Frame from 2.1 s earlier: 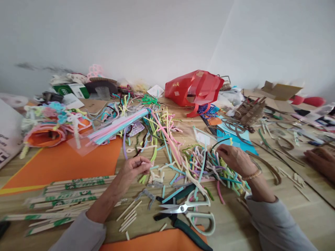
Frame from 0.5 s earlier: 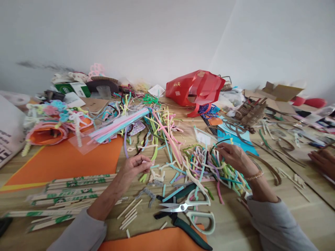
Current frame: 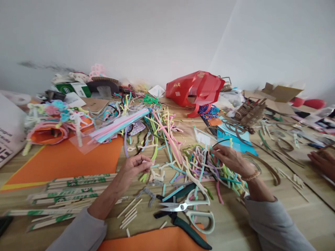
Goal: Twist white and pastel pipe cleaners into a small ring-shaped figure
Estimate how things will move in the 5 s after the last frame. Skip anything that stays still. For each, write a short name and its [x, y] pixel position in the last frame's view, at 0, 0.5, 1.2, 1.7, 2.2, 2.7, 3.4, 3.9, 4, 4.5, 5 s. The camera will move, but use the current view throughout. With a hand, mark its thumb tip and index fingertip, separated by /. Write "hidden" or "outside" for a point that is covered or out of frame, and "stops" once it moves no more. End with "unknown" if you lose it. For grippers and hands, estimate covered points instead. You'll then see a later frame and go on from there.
right hand: [213, 152]/[214, 157] [196, 172]/[196, 174] [198, 166]/[197, 168] [196, 170]/[195, 170] [199, 164]/[199, 168] [200, 167]/[199, 169] [179, 185]/[177, 191] [176, 182]/[175, 184] [177, 180]/[176, 182] [187, 181]/[185, 183] [188, 194]/[185, 199]

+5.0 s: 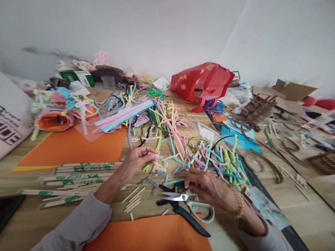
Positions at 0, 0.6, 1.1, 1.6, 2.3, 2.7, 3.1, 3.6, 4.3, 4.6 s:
small twisted pink pipe cleaner figure: [154, 155] [155, 155] [155, 155] [156, 155] [156, 155] [162, 160] [170, 175] [169, 172] [164, 170] [164, 165]
short pale pink pipe cleaner piece: hidden hidden hidden [179, 185] [179, 197] [178, 178] [175, 171] [173, 172] [171, 172] [175, 168]
left hand: [159, 156]/[158, 156] [158, 156]/[158, 156] [159, 156]/[158, 156] [159, 156]/[158, 156] [158, 156]/[158, 156] [163, 161]/[165, 162] [175, 177]/[175, 181] [172, 173]/[171, 177] [171, 172]/[170, 175] [168, 163]/[169, 169]
right hand: [191, 186]/[186, 190] [185, 200]/[182, 205] [182, 195]/[177, 197] [183, 186]/[180, 187] [180, 201]/[182, 202] [177, 186]/[180, 178] [172, 183]/[176, 176] [173, 176]/[171, 179] [174, 176]/[173, 183] [179, 171]/[178, 177]

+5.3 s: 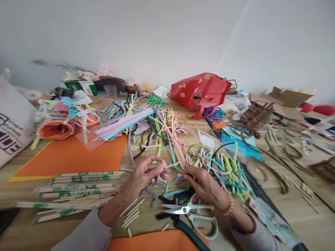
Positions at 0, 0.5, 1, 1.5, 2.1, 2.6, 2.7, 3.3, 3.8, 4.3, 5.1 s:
small twisted pink pipe cleaner figure: [162, 168] [165, 172] [165, 174] [164, 175] [164, 177] [165, 180] [164, 181] [165, 174] stops
short pale pink pipe cleaner piece: [180, 175] [176, 170] [169, 170] [168, 172] [167, 174] [167, 176] [167, 175] [167, 169] [168, 170] stops
left hand: [165, 167]/[162, 164] [169, 173]/[171, 174] [169, 173]/[169, 175] [168, 175]/[168, 177] [168, 174]/[167, 182] [169, 180]/[165, 187] [169, 184]/[166, 188] [166, 173]/[166, 177] [166, 175]/[168, 179] [169, 177]/[169, 180] [168, 175]/[167, 179]
right hand: [183, 176]/[184, 183] [180, 172]/[181, 181] [172, 171]/[172, 177] [171, 174]/[170, 178] [170, 177]/[168, 178] [171, 178]/[169, 184] [172, 181]/[165, 187] [169, 171]/[171, 177] stops

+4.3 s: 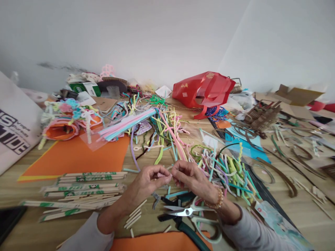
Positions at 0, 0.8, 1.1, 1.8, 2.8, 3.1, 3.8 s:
left hand: [171, 179]/[172, 181] [170, 176]/[169, 180] [167, 174]/[169, 177] [166, 176]/[168, 181] [164, 176]/[166, 182] [166, 181]/[166, 188] [167, 179]/[166, 185]
right hand: [171, 171]/[173, 180] [170, 172]/[174, 181] [170, 172]/[173, 181] [170, 175]/[173, 182] [170, 177]/[171, 182] [172, 182]/[171, 189] [171, 180]/[173, 186]

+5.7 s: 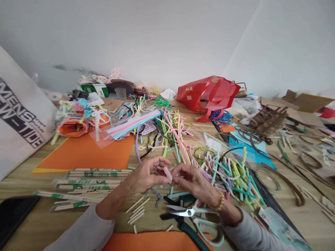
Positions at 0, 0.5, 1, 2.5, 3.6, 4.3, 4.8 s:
small twisted pink pipe cleaner figure: [167, 174] [169, 167] [168, 168] [168, 169] [165, 169] [164, 176] [164, 179]
left hand: [170, 183]/[170, 167] [174, 174]/[173, 175] [173, 173]/[170, 175] [171, 173]/[170, 177] [168, 174]/[166, 172] [163, 164]/[160, 170] [153, 159]/[153, 161]
right hand: [172, 179]/[173, 180] [174, 174]/[174, 177] [171, 179]/[172, 176] [173, 176]/[175, 183] [174, 181]/[172, 175] [171, 184]/[170, 185] [171, 178]/[174, 188]

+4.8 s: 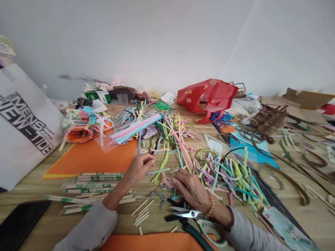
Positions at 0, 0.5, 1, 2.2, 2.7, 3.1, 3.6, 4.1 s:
left hand: [156, 162]/[156, 164] [156, 163]/[156, 165] [146, 152]/[144, 157] [151, 159]/[154, 158] [157, 162]/[160, 158] [156, 157]/[161, 154] [153, 155]/[154, 158] [146, 151]/[152, 146]
right hand: [173, 179]/[177, 189] [176, 177]/[178, 187] [175, 179]/[179, 187] [175, 178]/[177, 187] [173, 181]/[174, 188] [170, 187]/[173, 190] [169, 189]/[170, 192] [169, 188]/[169, 192]

